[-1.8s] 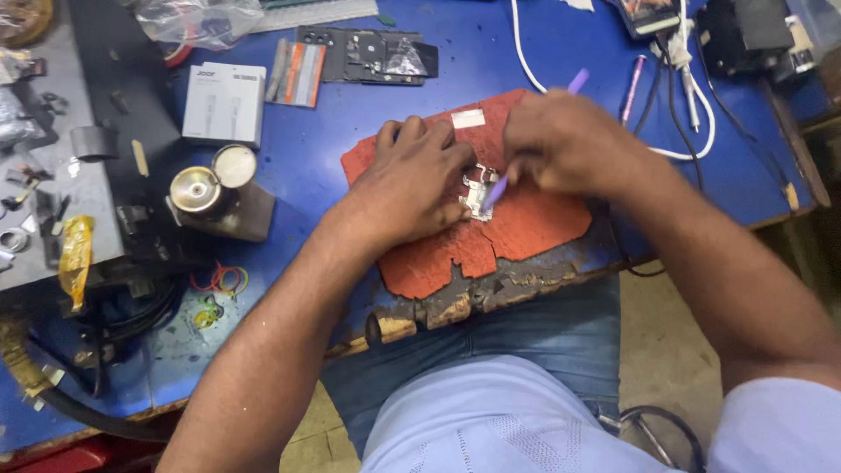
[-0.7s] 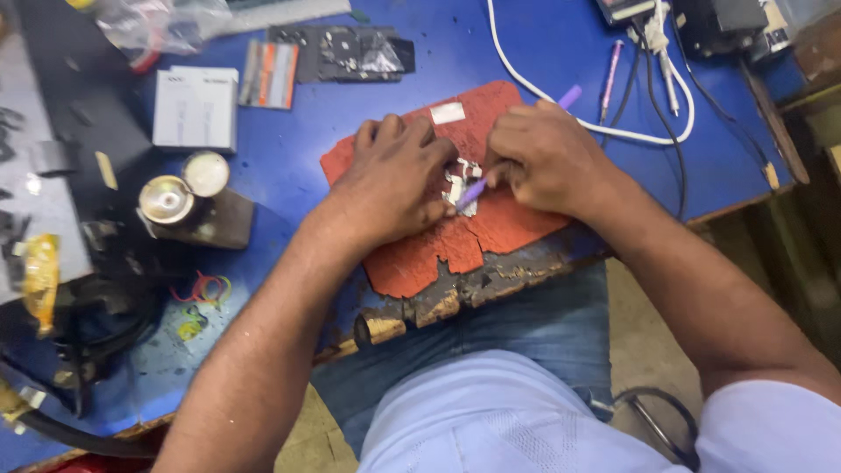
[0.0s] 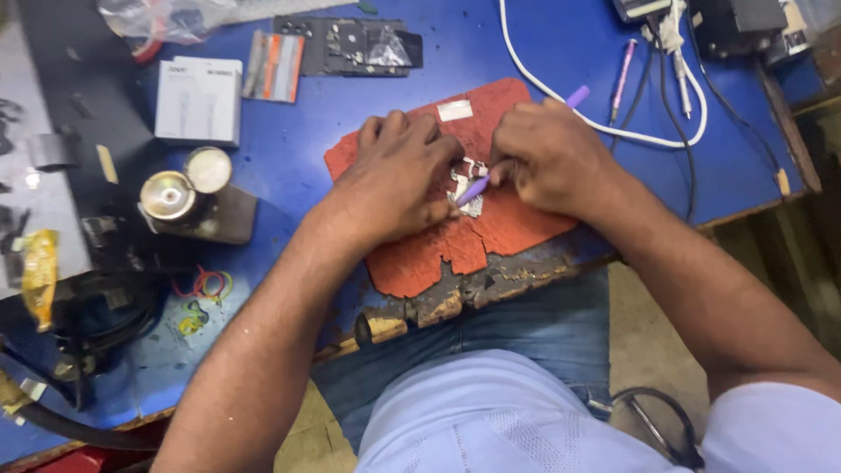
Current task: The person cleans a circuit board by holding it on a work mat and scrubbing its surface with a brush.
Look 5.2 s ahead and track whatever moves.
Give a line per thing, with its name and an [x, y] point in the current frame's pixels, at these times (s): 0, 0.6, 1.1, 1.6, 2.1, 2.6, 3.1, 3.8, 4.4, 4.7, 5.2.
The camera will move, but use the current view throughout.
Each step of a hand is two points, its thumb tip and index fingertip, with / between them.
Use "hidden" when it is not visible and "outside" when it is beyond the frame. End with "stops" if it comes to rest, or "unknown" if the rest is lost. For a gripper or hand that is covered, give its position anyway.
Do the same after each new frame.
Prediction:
purple toothbrush: [520, 146] [535, 143] [608, 43] [564, 77] [519, 114] [525, 107] [506, 131] [501, 136] [497, 152] stops
left hand: [447, 214]/[455, 156] [446, 214]/[454, 158] [445, 220]/[452, 162] [442, 227]/[446, 165] [437, 221]/[457, 164] [437, 216]/[463, 153] [431, 216]/[448, 172] [433, 215]/[441, 171] [437, 212]/[437, 177] [435, 215]/[437, 175] [433, 215]/[442, 171]
right hand: [499, 169]/[511, 166] [509, 169]/[525, 158] [586, 47]/[585, 41] unknown

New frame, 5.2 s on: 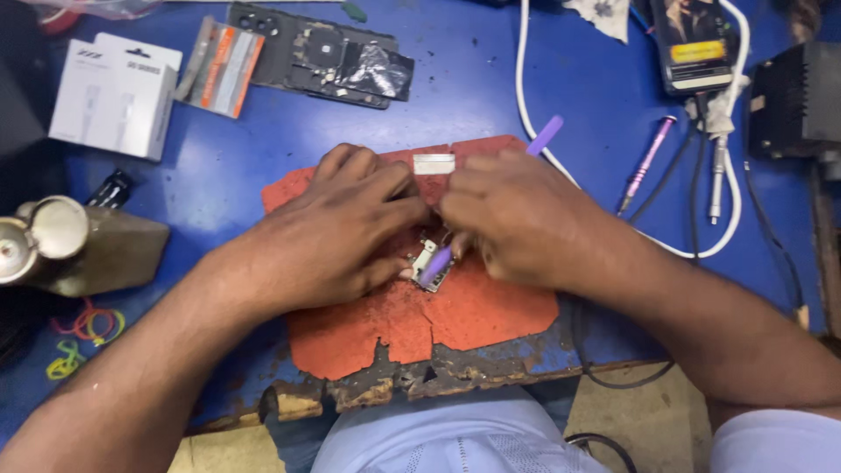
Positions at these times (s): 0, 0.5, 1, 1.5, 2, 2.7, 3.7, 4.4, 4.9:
purple toothbrush: [491, 200] [499, 187] [505, 180] [499, 196] [495, 214] [510, 195] [514, 186] [489, 217] [489, 209]
left hand: [398, 268]/[419, 218] [402, 269]/[421, 218] [401, 271]/[418, 220] [401, 277]/[422, 225] [400, 275]/[419, 228] [400, 296]/[415, 225] [401, 305]/[413, 224] stops
right hand: [468, 235]/[474, 220] [469, 231]/[474, 217] [473, 233]/[479, 220] [474, 243]/[478, 224] [480, 249]/[483, 234] [479, 249]/[481, 230] [483, 246]/[488, 227] [477, 251]/[481, 233] [471, 249]/[474, 232]

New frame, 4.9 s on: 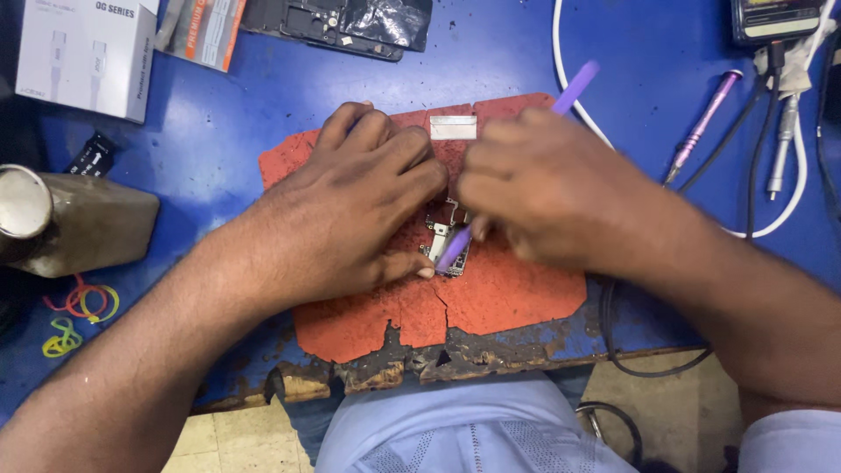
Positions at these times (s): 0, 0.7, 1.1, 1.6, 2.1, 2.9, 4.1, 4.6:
purple toothbrush: [516, 166] [537, 137] [515, 179] [526, 158] [541, 139] stops
right hand: [492, 211]/[498, 193] [497, 214]/[506, 195] [497, 226]/[499, 211] [500, 222]/[504, 206] [507, 218]/[509, 199] [506, 210]/[504, 196] [502, 205]/[506, 185] [499, 203]/[506, 183]

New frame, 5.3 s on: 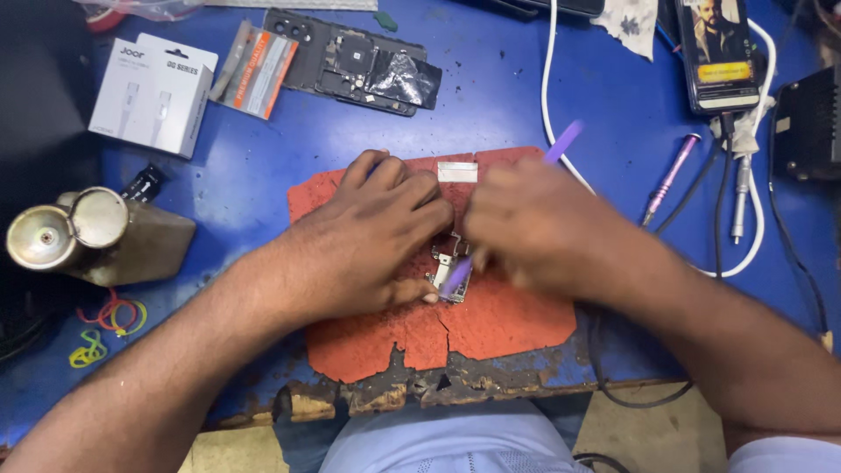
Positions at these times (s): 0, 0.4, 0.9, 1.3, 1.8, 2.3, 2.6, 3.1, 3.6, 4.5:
purple toothbrush: [511, 208] [515, 196] [499, 221] [530, 183] [521, 196] [509, 218] [507, 222] [519, 204] [535, 181] [523, 191]

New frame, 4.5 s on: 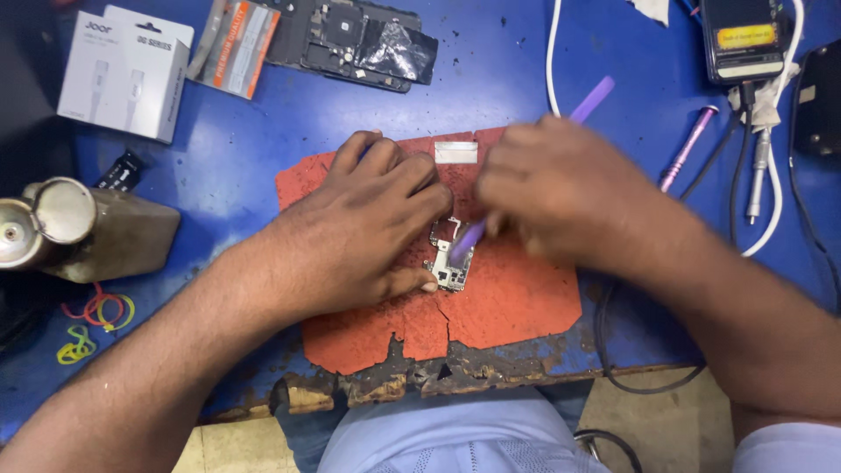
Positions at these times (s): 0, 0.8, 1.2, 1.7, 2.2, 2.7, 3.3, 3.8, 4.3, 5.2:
purple toothbrush: [531, 169] [533, 164] [506, 204] [528, 176] [537, 164] [512, 198] [515, 189] [517, 189] [534, 162] [529, 166]

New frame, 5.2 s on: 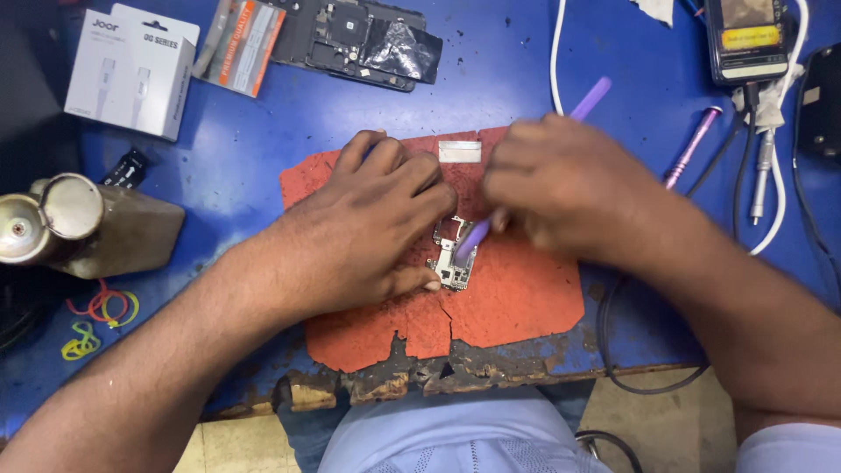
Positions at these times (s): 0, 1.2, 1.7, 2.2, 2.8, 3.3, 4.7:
purple toothbrush: [532, 168] [529, 176] [536, 167] [513, 198] [520, 186] [508, 206] [524, 184]

